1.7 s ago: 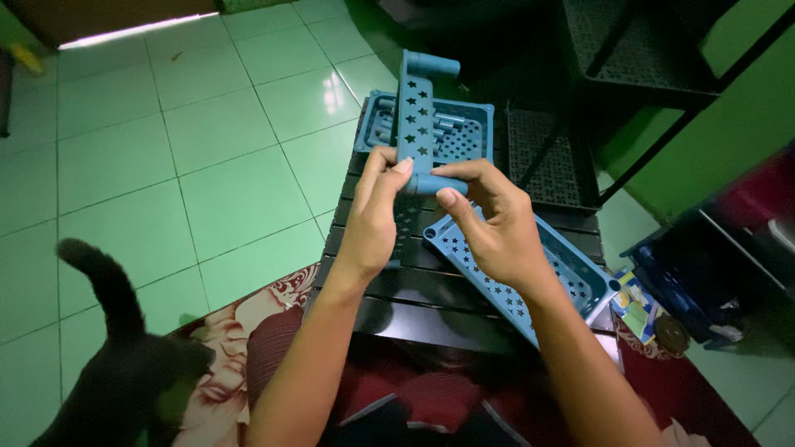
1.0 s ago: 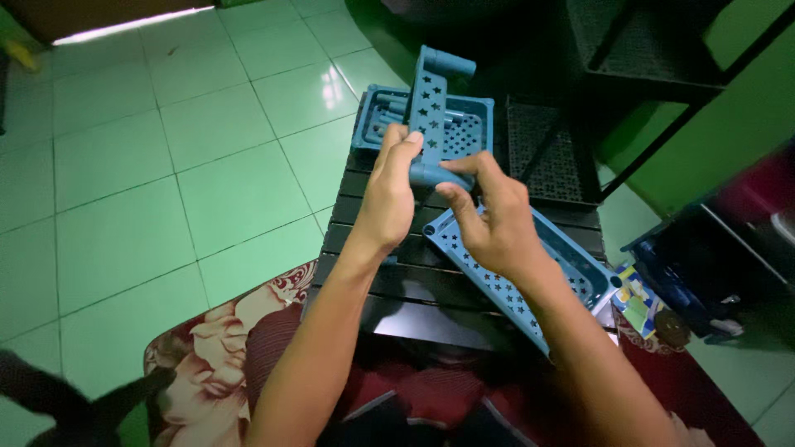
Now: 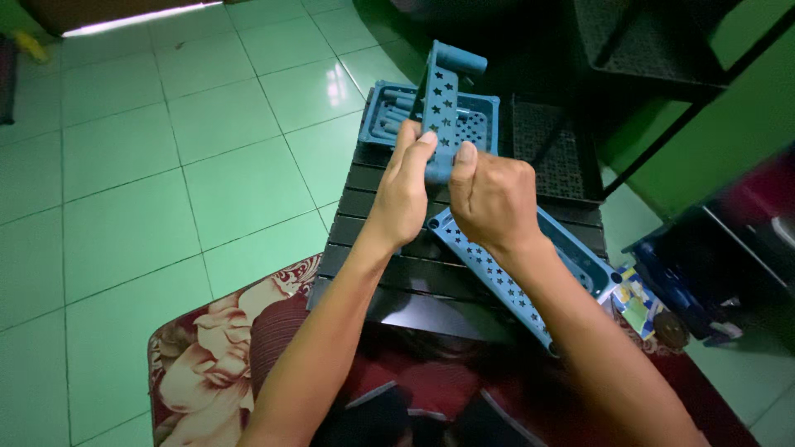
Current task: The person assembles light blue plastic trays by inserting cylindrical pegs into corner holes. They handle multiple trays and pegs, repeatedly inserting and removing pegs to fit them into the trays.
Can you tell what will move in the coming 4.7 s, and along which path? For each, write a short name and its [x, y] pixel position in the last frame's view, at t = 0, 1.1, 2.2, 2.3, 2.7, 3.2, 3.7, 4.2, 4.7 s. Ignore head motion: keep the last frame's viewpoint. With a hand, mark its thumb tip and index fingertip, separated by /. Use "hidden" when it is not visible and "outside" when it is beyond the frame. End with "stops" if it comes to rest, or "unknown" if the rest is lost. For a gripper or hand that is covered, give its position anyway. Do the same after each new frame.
blue star-perforated tray: [435, 143] [439, 146] [423, 189] [426, 190] [429, 194] [421, 160] [373, 161] [311, 136] [317, 145]
short blue cylindrical peg: [452, 173] [451, 169] [421, 255] [427, 256] [432, 260] [425, 224] [336, 123] [232, 85] [225, 104]
short blue cylindrical peg: [466, 61] [479, 67] [486, 105] [490, 104] [498, 106] [485, 86] [412, 53] [316, 27] [299, 47]
left hand: [423, 137]/[441, 144] [424, 132]/[435, 144] [459, 79]/[482, 79] [460, 84]/[482, 83] [471, 95]/[489, 83] [320, 129]/[387, 110] [374, 206]/[360, 187] [307, 171]/[302, 161] [295, 175]/[304, 156]
right hand: [461, 148]/[463, 184] [468, 139]/[466, 182] [477, 115]/[489, 95] [480, 114]/[492, 95] [486, 108]/[491, 102] [473, 81]/[475, 83] [488, 107]/[481, 93] [477, 223]/[479, 213] [447, 157]/[449, 152]

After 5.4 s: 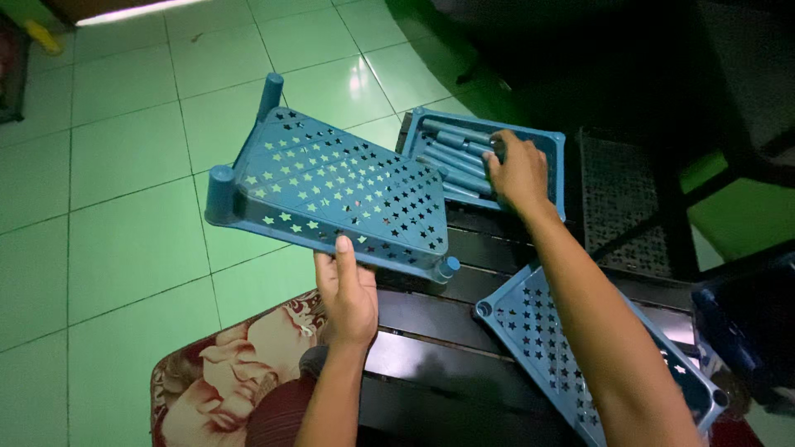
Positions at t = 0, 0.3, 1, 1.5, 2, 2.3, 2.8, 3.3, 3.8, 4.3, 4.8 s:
blue star-perforated tray: [338, 189] [338, 188] [354, 226] [411, 296] [442, 293] [442, 285] [438, 259] [440, 278] [452, 269] [462, 267] [470, 259]
short blue cylindrical peg: [220, 191] [223, 191] [229, 169] [302, 182] hidden hidden hidden hidden hidden hidden hidden
short blue cylindrical peg: [271, 92] [276, 92] [314, 125] hidden hidden hidden [472, 387] [459, 390] [459, 395] [452, 400] [450, 398]
short blue cylindrical peg: [494, 149] [495, 154] [564, 312] [575, 381] [614, 372] [570, 356] [529, 303] [551, 288] [528, 307] [515, 307] [508, 310]
left hand: [339, 243]/[339, 215] [341, 243]/[342, 218] [338, 255]/[347, 228] [328, 270]/[361, 257] [337, 227]/[376, 242] [350, 211]/[391, 239] [457, 261]/[451, 231] [439, 237]/[444, 230] [450, 244]/[457, 238] [456, 229]/[473, 232] [464, 241]/[473, 237]
right hand: [490, 158]/[497, 139] [497, 163]/[503, 142] [548, 308]/[542, 306] [510, 438]/[561, 382] [527, 373]/[593, 374] [503, 353]/[544, 334] [498, 315]/[506, 305] [539, 302]/[541, 271] [517, 322]/[528, 288] [504, 329]/[507, 287] [498, 325]/[519, 295]

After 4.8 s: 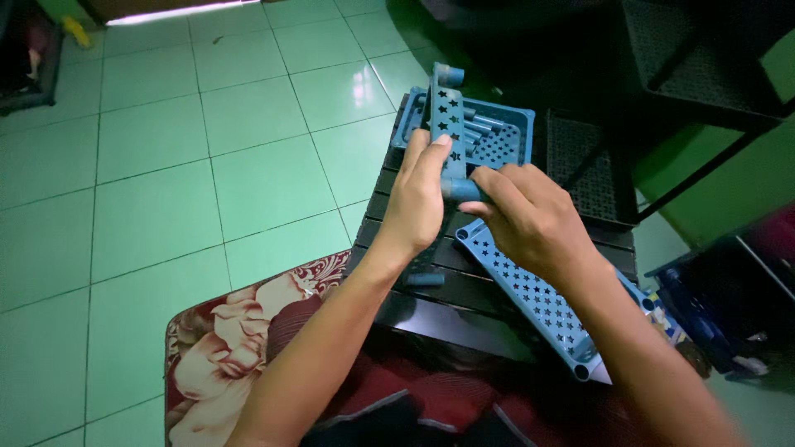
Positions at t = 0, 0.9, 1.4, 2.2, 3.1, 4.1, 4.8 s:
blue star-perforated tray: [445, 168] [452, 176] [453, 175] [459, 171] [405, 173] [342, 143] [355, 142]
short blue cylindrical peg: hidden hidden hidden hidden [435, 196] [437, 146] [439, 152]
short blue cylindrical peg: [427, 279] [431, 288] [430, 282] [430, 283] [418, 276] [415, 229] [416, 232]
short blue cylindrical peg: [468, 190] [474, 194] [471, 189] [475, 190] [423, 168] [268, 128] [290, 129]
left hand: [439, 149]/[448, 153] [445, 143]/[460, 156] [444, 142]/[455, 157] [448, 148]/[457, 159] [421, 224]/[407, 210] [347, 175]/[329, 157] [361, 179]/[342, 160]
right hand: [462, 205]/[476, 176] [492, 165]/[479, 191] [486, 155]/[481, 193] [493, 154]/[479, 188] [545, 140]/[519, 192] [453, 119]/[452, 116] [462, 124]/[465, 115]

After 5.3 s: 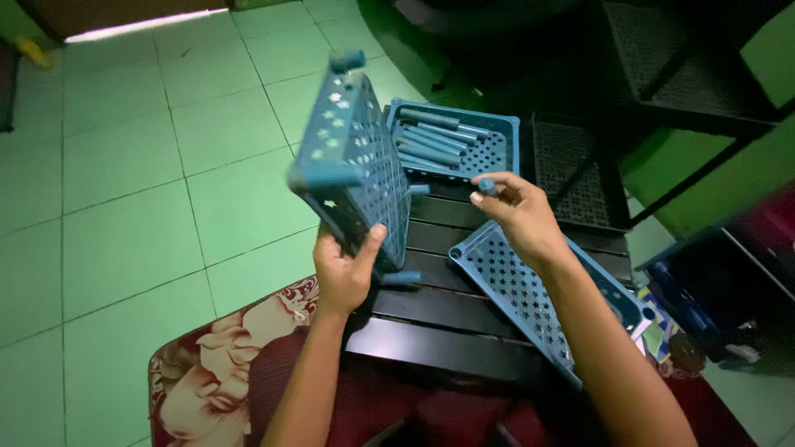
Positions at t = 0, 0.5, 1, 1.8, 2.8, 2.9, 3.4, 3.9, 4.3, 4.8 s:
blue star-perforated tray: [360, 174] [385, 204] [410, 213] [420, 218] [425, 223] [426, 224] [426, 222] [411, 242] [412, 261] [439, 293]
short blue cylindrical peg: [419, 190] [428, 221] hidden hidden hidden hidden hidden hidden hidden hidden
short blue cylindrical peg: [402, 278] [414, 312] [420, 319] [420, 318] hidden hidden hidden hidden hidden hidden
short blue cylindrical peg: [335, 176] [395, 207] [434, 220] [446, 232] [460, 265] [462, 267] [461, 266] [427, 332] [425, 369] [477, 416]
short blue cylindrical peg: [487, 187] [514, 206] [470, 196] [482, 154] [469, 121] [469, 123] [467, 126] [473, 130] [484, 145] [521, 172]
left hand: [377, 232]/[363, 212] [407, 262]/[393, 243] [425, 270]/[411, 246] [443, 114]/[446, 91] [437, 125]/[435, 87] [438, 126]/[436, 86] [438, 126]/[435, 88] [436, 145]/[458, 114] [448, 184]/[449, 142] [497, 226]/[507, 166]
right hand: [474, 199]/[473, 183] [505, 209]/[491, 203] [479, 199]/[463, 190] [493, 158]/[477, 147] [470, 134]/[468, 107] [469, 136]/[469, 111] [466, 133]/[470, 119] [465, 144]/[481, 116] [481, 157]/[508, 146] [564, 150]/[532, 174]

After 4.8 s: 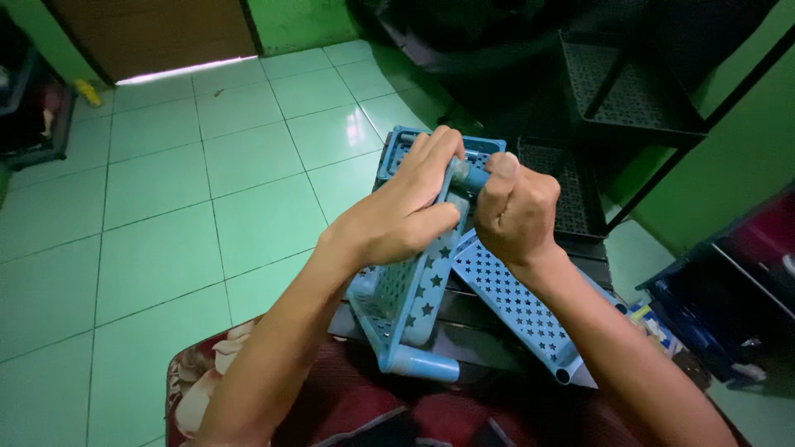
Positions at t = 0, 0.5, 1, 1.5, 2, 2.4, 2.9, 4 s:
blue star-perforated tray: [407, 273] [425, 272] [431, 254] [478, 247] [456, 255] [453, 247] [456, 239] [412, 198]
short blue cylindrical peg: [431, 368] [467, 353] [481, 325] hidden hidden hidden hidden [476, 234]
short blue cylindrical peg: [476, 179] [486, 173] [528, 171] [578, 199] hidden hidden hidden hidden
left hand: [449, 216]/[456, 170] [472, 207]/[467, 164] [515, 195]/[511, 139] [503, 191]/[502, 135] [351, 231]/[364, 227] [363, 249]/[374, 232] [360, 253]/[379, 241] [300, 251]/[310, 236]
right hand: [501, 159]/[486, 181] [508, 143]/[485, 181] [505, 262]/[507, 229] [522, 272]/[522, 245] [557, 271]/[528, 265] [543, 272]/[517, 266] [537, 289]/[517, 260] [615, 306]/[617, 316]

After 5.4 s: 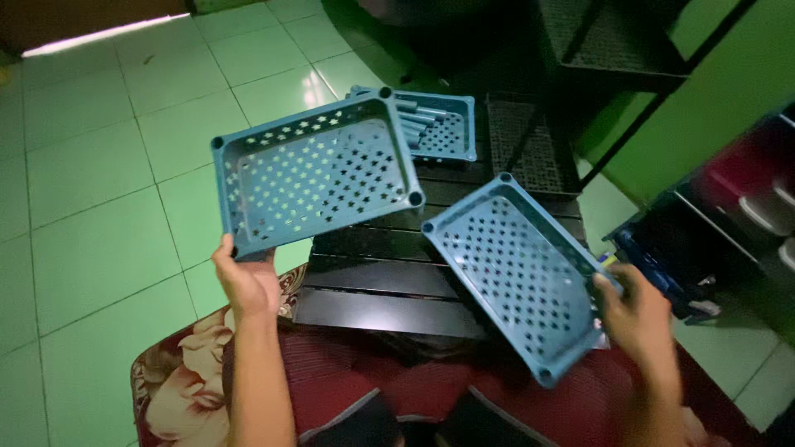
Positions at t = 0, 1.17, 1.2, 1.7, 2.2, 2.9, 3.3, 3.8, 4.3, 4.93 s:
blue star-perforated tray: [317, 174] [446, 257] [446, 257] [446, 257] [462, 248] [489, 239] [458, 233] [446, 225] stops
blue star-perforated tray: [522, 276] [487, 242] [482, 240] [430, 211] [359, 148] [341, 135] [322, 126] [306, 124] [281, 120] [257, 119]
left hand: [225, 238]/[237, 218] [363, 226]/[369, 222] [356, 221]/[367, 218] [317, 188]/[345, 183] [250, 196]/[274, 184] [245, 203]/[266, 191] [237, 206]/[256, 191] [231, 207]/[251, 192] [218, 215]/[236, 197] [201, 221]/[215, 201]
right hand: [598, 279]/[609, 271] [576, 229]/[577, 234] [571, 223]/[572, 229] [553, 191]/[537, 191] [550, 272]/[546, 275] [577, 265]/[562, 267] [541, 255]/[529, 253] [536, 242]/[539, 240] [468, 164]/[448, 146] [463, 154]/[457, 146]

